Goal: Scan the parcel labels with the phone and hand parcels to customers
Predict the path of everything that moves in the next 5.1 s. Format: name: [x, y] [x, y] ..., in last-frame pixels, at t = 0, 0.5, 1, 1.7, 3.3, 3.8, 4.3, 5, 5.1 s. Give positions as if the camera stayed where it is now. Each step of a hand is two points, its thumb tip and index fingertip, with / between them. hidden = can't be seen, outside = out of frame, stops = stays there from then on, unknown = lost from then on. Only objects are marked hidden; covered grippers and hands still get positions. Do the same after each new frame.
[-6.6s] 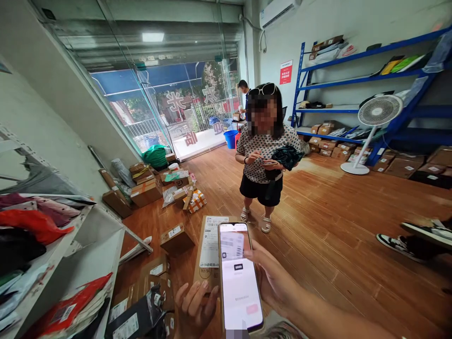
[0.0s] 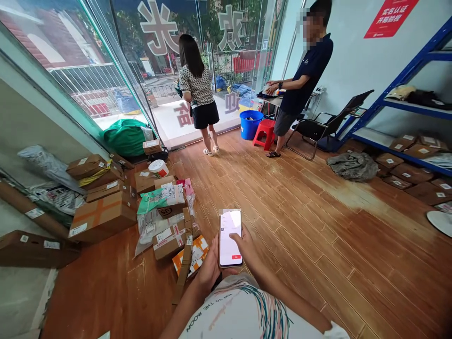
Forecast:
smartphone: [230, 237] [225, 232] [222, 230] [220, 227] hidden hidden [212, 246] [232, 252] [233, 251]
long narrow cardboard parcel: [186, 256] [186, 256] [186, 256] [186, 256] [190, 239] [188, 236] [195, 236] [202, 232] [202, 232]
left hand: [217, 239]/[222, 229] [211, 234]/[216, 225] [211, 230]/[215, 221] [211, 229]/[212, 220] [190, 244]/[187, 244] [184, 243]/[182, 237] [191, 248]/[187, 236] [200, 246]/[193, 233] [200, 246]/[193, 233]
right hand: [231, 235]/[231, 226] [232, 232]/[227, 228] [230, 236]/[224, 226] [229, 232]/[222, 224] unknown

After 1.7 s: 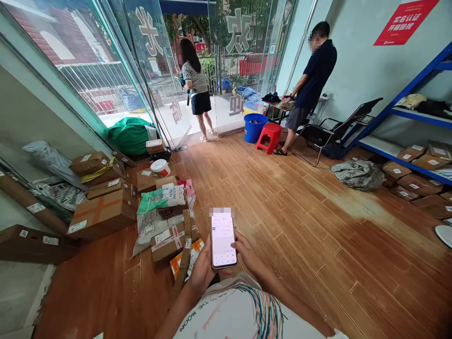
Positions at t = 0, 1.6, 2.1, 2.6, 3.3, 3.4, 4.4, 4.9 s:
smartphone: [222, 239] hidden hidden [213, 259] [235, 268] [235, 268] [276, 235] [263, 235]
long narrow cardboard parcel: [186, 255] [189, 242] [187, 239] [195, 243] [203, 240] [203, 240] [211, 253] [233, 252]
left hand: [213, 242]/[215, 230] [189, 248]/[185, 247] [183, 248]/[181, 241] [190, 256]/[187, 243] [200, 255]/[193, 241] [200, 255]/[193, 241] [208, 266]/[207, 246] [231, 269]/[224, 247]

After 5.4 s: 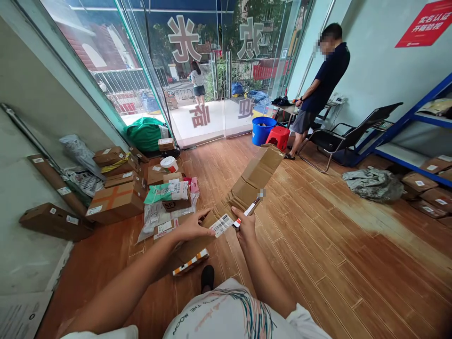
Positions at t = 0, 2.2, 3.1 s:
smartphone: [247, 211] [232, 228] [179, 283]
long narrow cardboard parcel: [212, 227] [160, 240] [153, 238]
left hand: [215, 234]/[218, 211] [169, 234]/[182, 207] [161, 231]/[179, 205]
right hand: [233, 207]/[240, 200] [231, 215]/[225, 220] [193, 262]/[186, 249]

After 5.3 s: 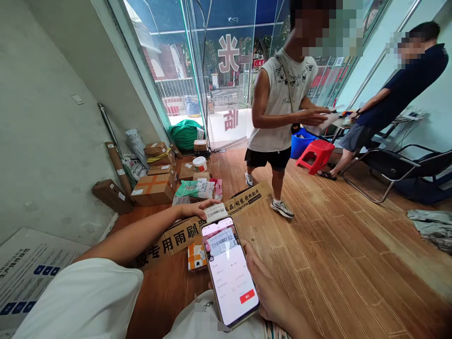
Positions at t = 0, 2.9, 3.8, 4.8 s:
smartphone: hidden [233, 270] [237, 273] [241, 280]
long narrow cardboard parcel: [195, 229] hidden [210, 216] [212, 213]

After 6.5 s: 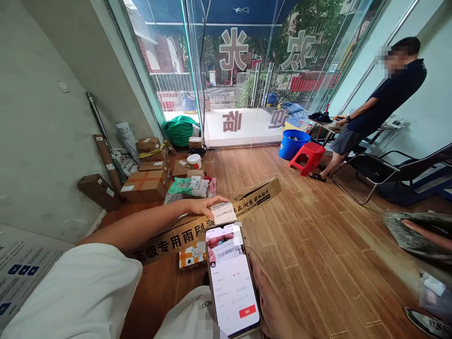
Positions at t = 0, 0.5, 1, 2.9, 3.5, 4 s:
smartphone: hidden [231, 278] hidden [232, 219] [249, 241] [246, 256]
long narrow cardboard parcel: [205, 225] [204, 224] [204, 223] hidden [229, 265] [228, 261]

